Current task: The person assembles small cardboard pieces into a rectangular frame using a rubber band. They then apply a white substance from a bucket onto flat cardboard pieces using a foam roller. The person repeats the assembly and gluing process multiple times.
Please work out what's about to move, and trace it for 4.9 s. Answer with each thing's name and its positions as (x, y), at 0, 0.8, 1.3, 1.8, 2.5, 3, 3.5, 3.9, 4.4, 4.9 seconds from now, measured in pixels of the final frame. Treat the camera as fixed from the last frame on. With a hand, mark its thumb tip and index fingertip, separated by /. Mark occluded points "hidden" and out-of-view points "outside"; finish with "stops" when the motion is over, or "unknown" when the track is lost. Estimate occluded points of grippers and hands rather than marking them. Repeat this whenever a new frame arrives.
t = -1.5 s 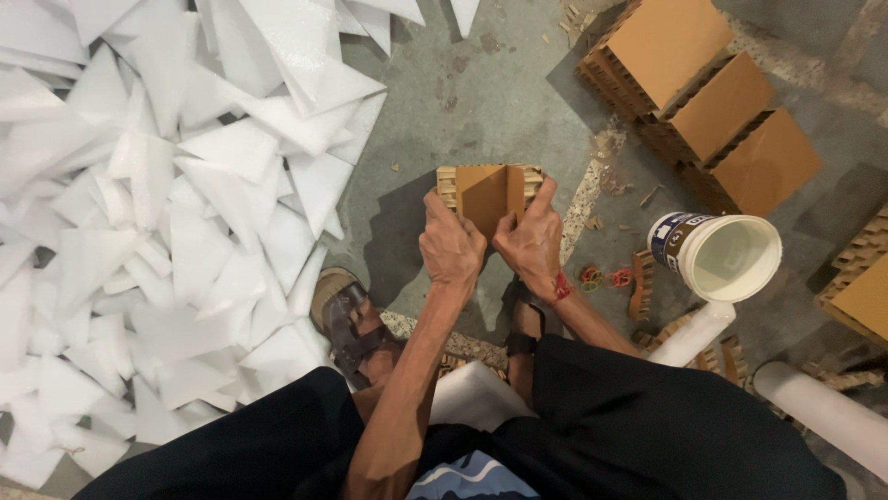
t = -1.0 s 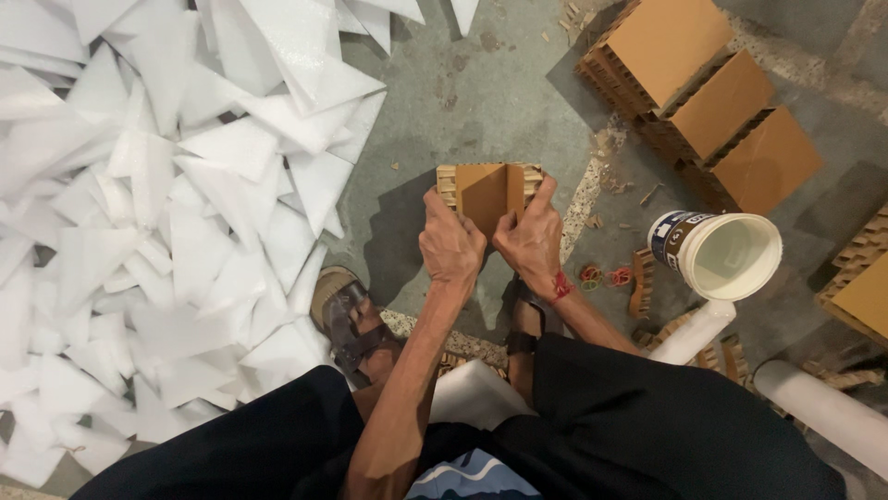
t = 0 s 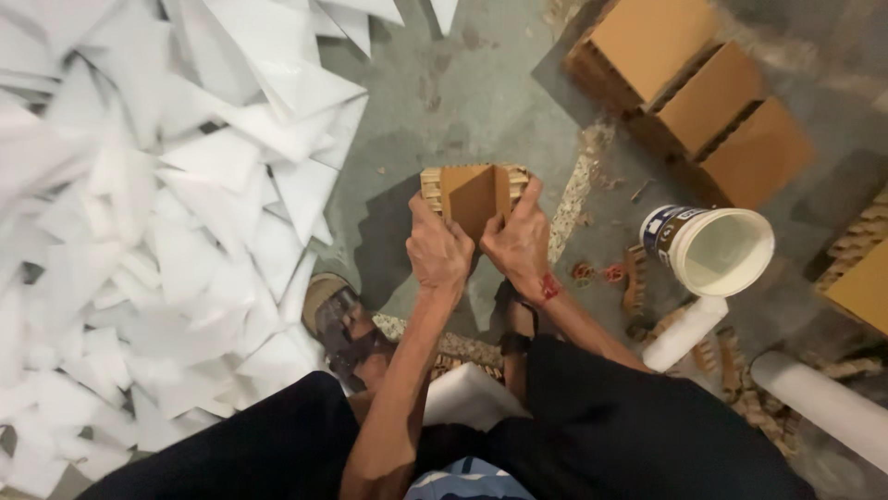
U-folded honeycomb cardboard piece: (475, 199) (503, 163) (488, 159) (489, 153) (498, 154) (476, 165) (475, 172) (476, 175) (469, 169) (495, 165)
red rubber band: hidden hidden hidden hidden hidden hidden hidden hidden (622, 282) (578, 262)
left hand: (450, 219)/(426, 192) (441, 214)/(445, 188) (433, 204)/(430, 180) (486, 212)/(423, 177) (531, 229)/(431, 184) (502, 218)/(415, 174) (496, 226)/(415, 180) (501, 228)/(420, 181) (500, 224)/(409, 180) (519, 226)/(422, 178)
right hand: (499, 212)/(532, 171) (524, 244)/(557, 203) (512, 236)/(523, 204) (520, 222)/(541, 220) (497, 235)/(506, 233) (602, 329)/(603, 324) (601, 334)/(609, 324) (621, 290)/(628, 281) (618, 290)/(622, 286) (583, 258)/(579, 251)

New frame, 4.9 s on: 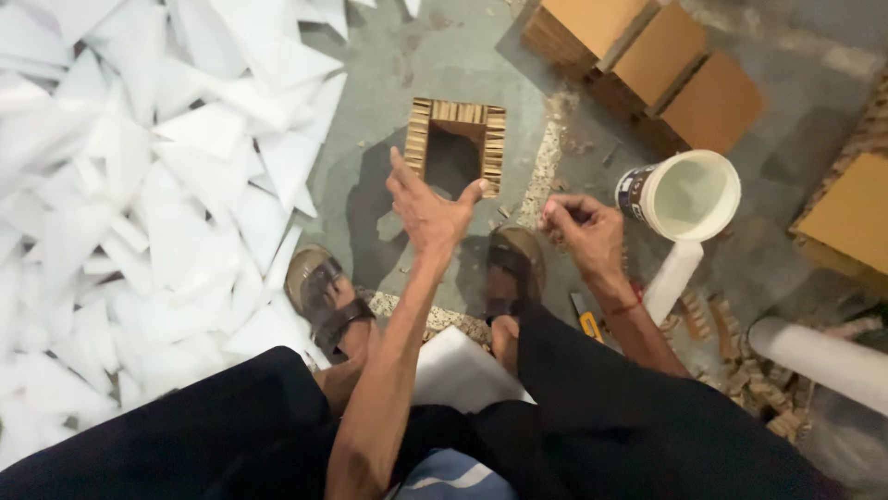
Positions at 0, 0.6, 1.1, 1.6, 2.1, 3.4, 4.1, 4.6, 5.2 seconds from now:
red rubber band: (548, 212) (501, 179) (486, 181) (444, 160) (451, 167) (464, 191) hidden hidden hidden
left hand: (483, 183)/(386, 150) (470, 180)/(405, 143) (428, 180)/(445, 178) (354, 144)/(373, 102) (396, 172)/(400, 115) (415, 211)/(437, 193) (487, 240)/(503, 152) (501, 243)/(491, 134) (504, 246)/(492, 138)
right hand: (551, 206)/(548, 202) (507, 167)/(504, 165) (572, 165)/(569, 155) (509, 153)/(512, 87) (493, 167)/(503, 96) (490, 164)/(496, 114) (490, 148)/(490, 113) (512, 173)/(510, 128) (536, 151)/(513, 150)

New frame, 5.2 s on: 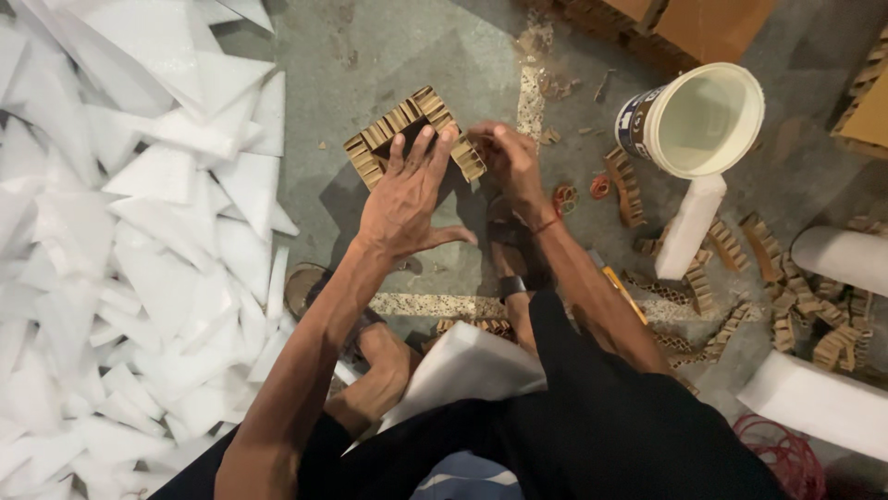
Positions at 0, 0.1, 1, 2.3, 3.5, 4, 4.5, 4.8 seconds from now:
U-folded honeycomb cardboard piece: (413, 139) (412, 140) (397, 152) (405, 151) (396, 158) stops
left hand: (475, 250)/(442, 133) (473, 249)/(440, 134) (380, 171)/(354, 154) (380, 167)/(376, 167) (369, 167)/(331, 171) (373, 163)/(345, 169) (373, 158)/(341, 156) (386, 146)/(333, 144)
right hand: (500, 130)/(475, 132) (505, 137)/(487, 128) (436, 151)/(461, 136) (428, 149)/(432, 138) (423, 149)/(427, 136) (425, 148)/(428, 136) (396, 165)/(376, 159) (378, 167)/(371, 165)

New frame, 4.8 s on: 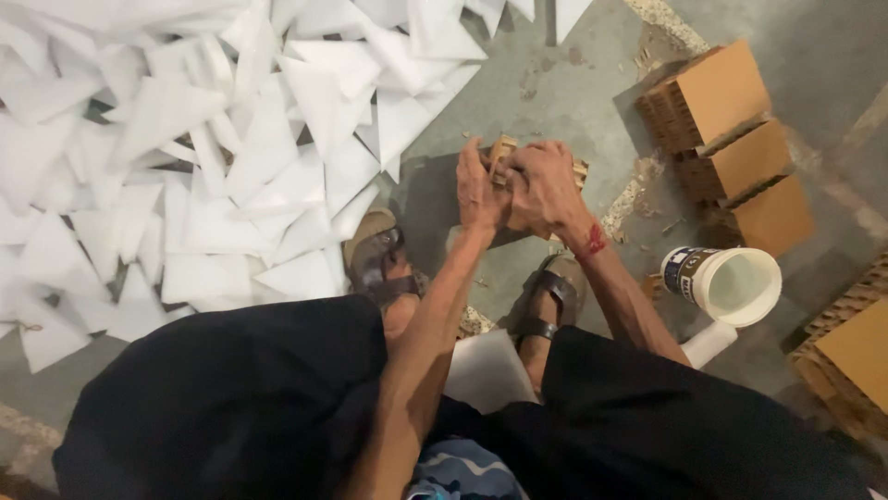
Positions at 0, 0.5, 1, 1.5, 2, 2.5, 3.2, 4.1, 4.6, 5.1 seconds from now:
U-folded honeycomb cardboard piece: (530, 183) (537, 181) (539, 186) (533, 178) (533, 169) (542, 165) (545, 164) (540, 168) (501, 221) hidden
red rubber band: hidden hidden (537, 191) (530, 189) (528, 180) (541, 172) (544, 172) (544, 166) hidden hidden
left hand: (513, 167)/(476, 136) (518, 175)/(475, 134) (508, 173)/(495, 146) (506, 181)/(497, 161) (504, 174)/(503, 149) (518, 158)/(513, 138) (522, 168)/(516, 139) (529, 167)/(515, 144) (490, 125)/(445, 87) (509, 155)/(482, 125)
right hand: (510, 178)/(504, 172) (513, 188)/(505, 179) (549, 208)/(623, 174) (551, 195)/(568, 179) (554, 189)/(571, 168) (573, 183)/(593, 161) (575, 183)/(592, 166) (578, 189)/(590, 179) (567, 218)/(562, 222) unknown

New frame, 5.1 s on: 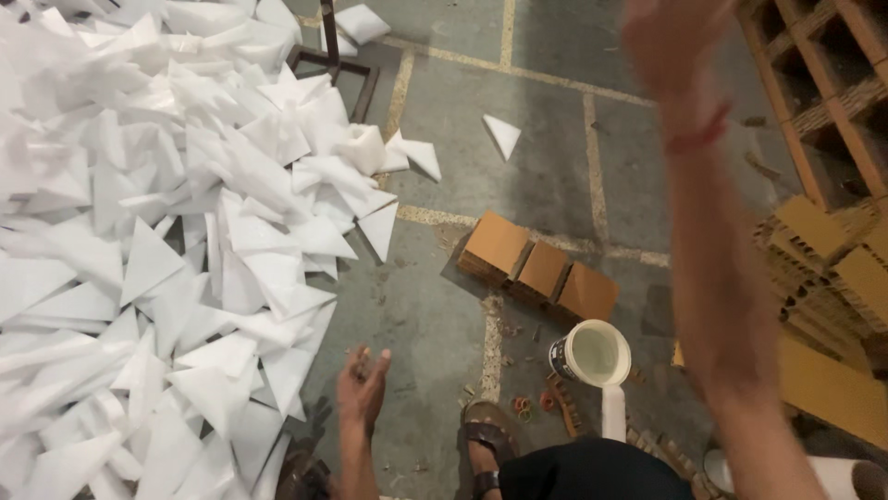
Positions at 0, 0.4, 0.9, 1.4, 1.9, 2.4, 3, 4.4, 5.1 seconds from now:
flat three-panel cardboard piece: (542, 268) (542, 268) (542, 268) (467, 307) (445, 325) (446, 326) (447, 328) (437, 337) (427, 336)
white foam applicator stick: (613, 414) (613, 414) (613, 414) (613, 414) (613, 414) (665, 395) (616, 322) (553, 328) (452, 295)
left hand: (387, 353)/(363, 347) (391, 360)/(376, 354) (403, 367)/(385, 362) (374, 367)/(387, 356) (370, 375)/(379, 363) (373, 385)/(379, 366) (362, 396)/(378, 367) (381, 418)/(382, 393) (387, 430)/(388, 405)

